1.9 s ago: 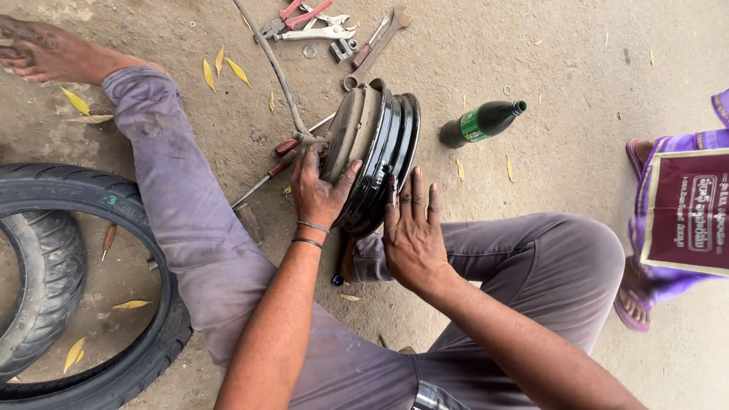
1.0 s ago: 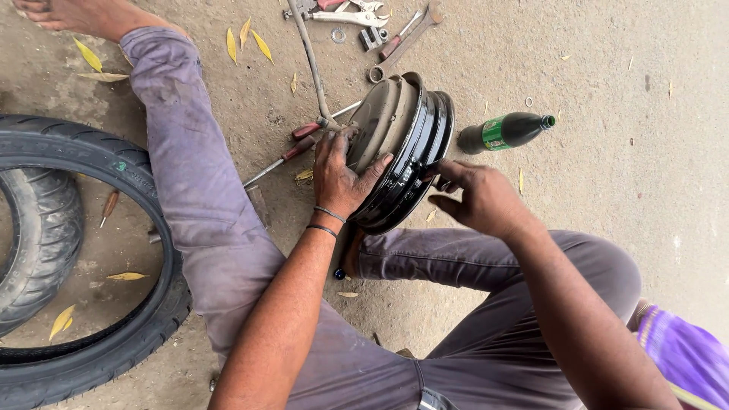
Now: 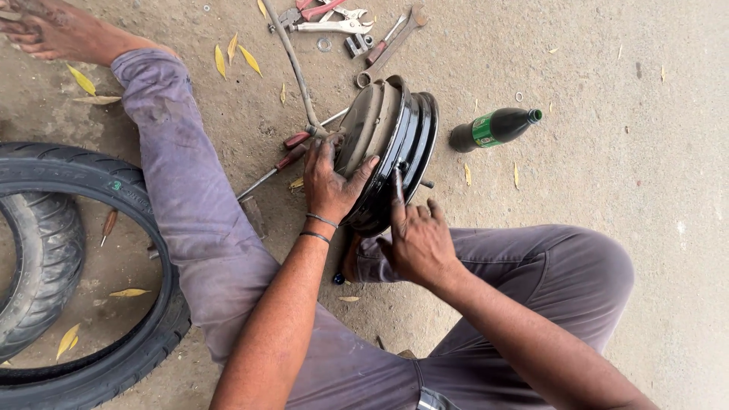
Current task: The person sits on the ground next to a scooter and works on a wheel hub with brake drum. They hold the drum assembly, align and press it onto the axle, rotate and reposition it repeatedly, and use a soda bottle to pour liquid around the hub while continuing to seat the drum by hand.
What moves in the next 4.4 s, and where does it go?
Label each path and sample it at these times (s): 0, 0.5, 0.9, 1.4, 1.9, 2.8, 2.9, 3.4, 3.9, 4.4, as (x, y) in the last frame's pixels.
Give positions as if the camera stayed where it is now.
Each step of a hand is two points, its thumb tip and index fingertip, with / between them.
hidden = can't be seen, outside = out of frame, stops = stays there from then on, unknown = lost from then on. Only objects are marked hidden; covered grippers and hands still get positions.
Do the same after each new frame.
black wheel rim with hub drum: (385, 153) (385, 156) (384, 154) (383, 154) (375, 155) (385, 134) (384, 135) (379, 140) stops
left hand: (377, 160)/(342, 136) (375, 162)/(341, 140) (375, 162)/(340, 142) (369, 165)/(338, 147) (383, 227)/(331, 188) (396, 224)/(350, 196) (392, 218)/(351, 196) (387, 204)/(348, 166) (387, 205)/(347, 162) (382, 207)/(343, 167)
right hand: (381, 246)/(397, 189) (408, 225)/(409, 173) (415, 110)/(403, 76) (417, 176)/(425, 133) (429, 127)/(425, 100) (432, 106)/(433, 86) (431, 106)/(435, 87) (432, 125)/(429, 98) (527, 123)/(539, 107) (522, 133)/(522, 138)

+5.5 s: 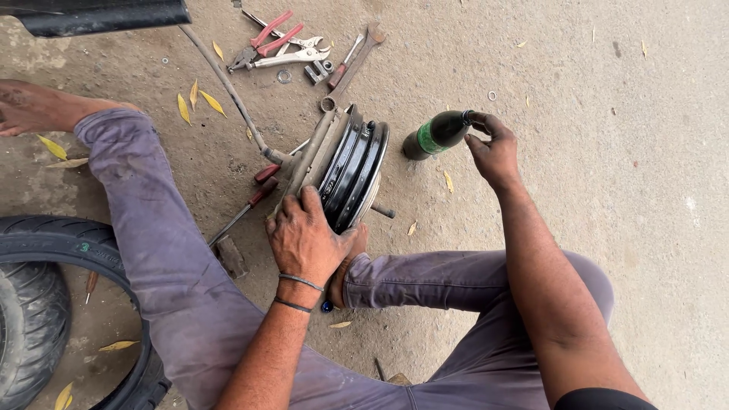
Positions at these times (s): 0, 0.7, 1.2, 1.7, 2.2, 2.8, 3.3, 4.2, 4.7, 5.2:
green plastic soda bottle: (437, 133) (435, 130) (435, 130) (435, 130) (435, 130) (450, 133) (443, 129) (421, 127) (417, 132) (417, 132)
left hand: (358, 227)/(309, 192) (359, 227)/(305, 184) (341, 211)/(311, 191) (341, 211)/(311, 191) (341, 215)/(309, 191) (336, 209)/(306, 192) (350, 214)/(305, 188) (327, 201)/(310, 187) (323, 201)/(311, 186) (314, 206)/(311, 184)
right hand: (462, 131)/(466, 107) (388, 182)/(376, 158) (377, 213)/(362, 186) (373, 189)/(359, 159) (379, 203)/(366, 160) (484, 112)/(489, 121) (470, 113)/(478, 119) (433, 151)/(440, 117) (370, 226)/(362, 187) (367, 240)/(364, 192)

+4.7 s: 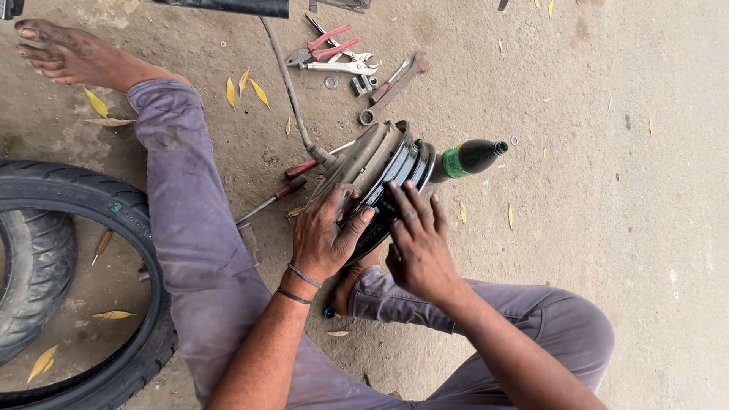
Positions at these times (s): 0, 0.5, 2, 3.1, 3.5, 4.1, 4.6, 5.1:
left hand: (371, 208)/(355, 191) (361, 211)/(355, 189) (362, 218)/(353, 182) (367, 220)/(356, 182) (361, 215)/(353, 184) (350, 213)/(354, 188) (357, 213)/(359, 179) (353, 208)/(355, 180)
right hand: (398, 241)/(399, 203) (394, 254)/(400, 207) (412, 190)/(425, 142) (429, 204)/(435, 158) (421, 185)/(432, 150) (361, 255)/(379, 207) (384, 235)/(395, 190) (398, 209)/(411, 151)

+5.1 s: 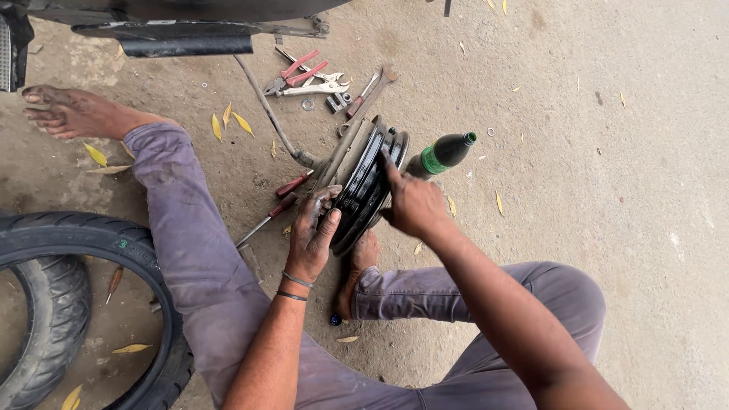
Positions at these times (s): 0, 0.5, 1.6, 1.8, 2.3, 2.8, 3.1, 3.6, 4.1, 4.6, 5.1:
left hand: (336, 212)/(337, 187) (327, 208)/(333, 187) (322, 207)/(332, 186) (320, 209)/(329, 190) (362, 228)/(326, 197) (346, 245)/(306, 226) (363, 238)/(323, 209) (355, 243)/(321, 207) (358, 240)/(319, 204) stops
right hand: (384, 210)/(387, 154) (361, 261)/(349, 230) (396, 182)/(395, 154) (360, 253)/(364, 207) (401, 142)/(401, 144) (399, 136)/(393, 133) (404, 168)/(401, 149) (402, 173)/(404, 149) (404, 174)/(398, 143) (408, 179)/(398, 141) (398, 202)/(395, 156)

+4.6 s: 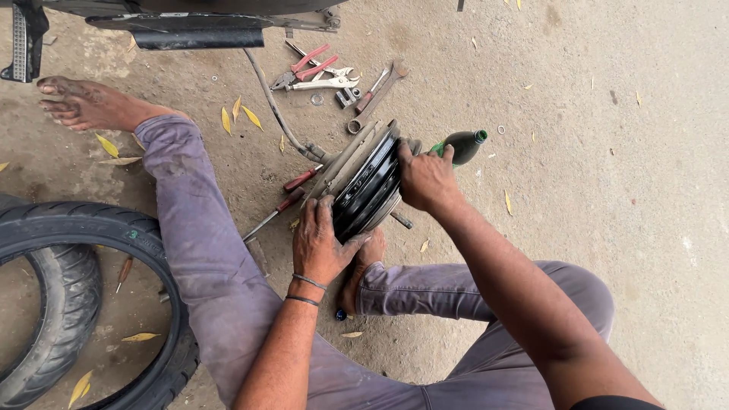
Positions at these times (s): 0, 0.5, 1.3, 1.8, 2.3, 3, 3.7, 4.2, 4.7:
black wheel rim with hub drum: (360, 182) (362, 181) (364, 183) (363, 183) (366, 181) (366, 181) (370, 179) (371, 174) (374, 168)
green plastic soda bottle: (458, 148) (458, 148) (458, 148) (458, 148) (458, 148) (458, 148) (474, 169) (449, 155) (453, 149)
left hand: (365, 235)/(329, 196) (365, 237)/(331, 197) (364, 240)/(329, 199) (364, 238)/(328, 197) (365, 236)/(329, 196) (365, 238)/(326, 198) (369, 238)/(329, 199) (376, 230)/(335, 193) (354, 200)/(351, 185)
right hand: (416, 176)/(406, 137) (405, 199)/(403, 152) (396, 206)/(392, 163) (408, 210)/(389, 159) (411, 161)/(399, 132) (480, 145)/(494, 132) (510, 164)/(510, 176) (462, 143)/(479, 142) (416, 197)/(412, 177)

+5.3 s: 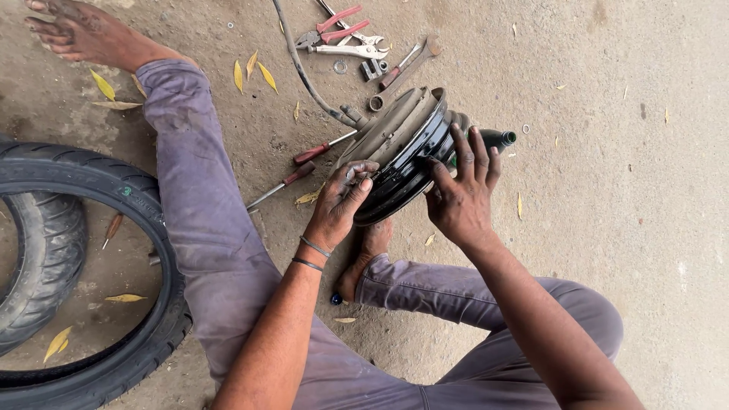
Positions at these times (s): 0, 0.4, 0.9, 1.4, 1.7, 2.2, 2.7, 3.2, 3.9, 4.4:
left hand: (368, 180)/(375, 166) (367, 180)/(373, 164) (376, 185)/(375, 163) (377, 192)/(374, 163) (371, 190)/(368, 163) (371, 191)/(372, 165) (378, 193)/(374, 166) (366, 183)/(363, 173) (381, 219)/(335, 184) (381, 215)/(356, 174)
right hand: (431, 195)/(416, 171) (435, 194)/(428, 170) (456, 154)/(465, 117) (436, 171)/(460, 130) (404, 208)/(424, 159) (386, 226)/(396, 190) (444, 156)/(452, 113) (442, 154)/(456, 116) (439, 161)/(461, 126) (443, 173)/(459, 125)

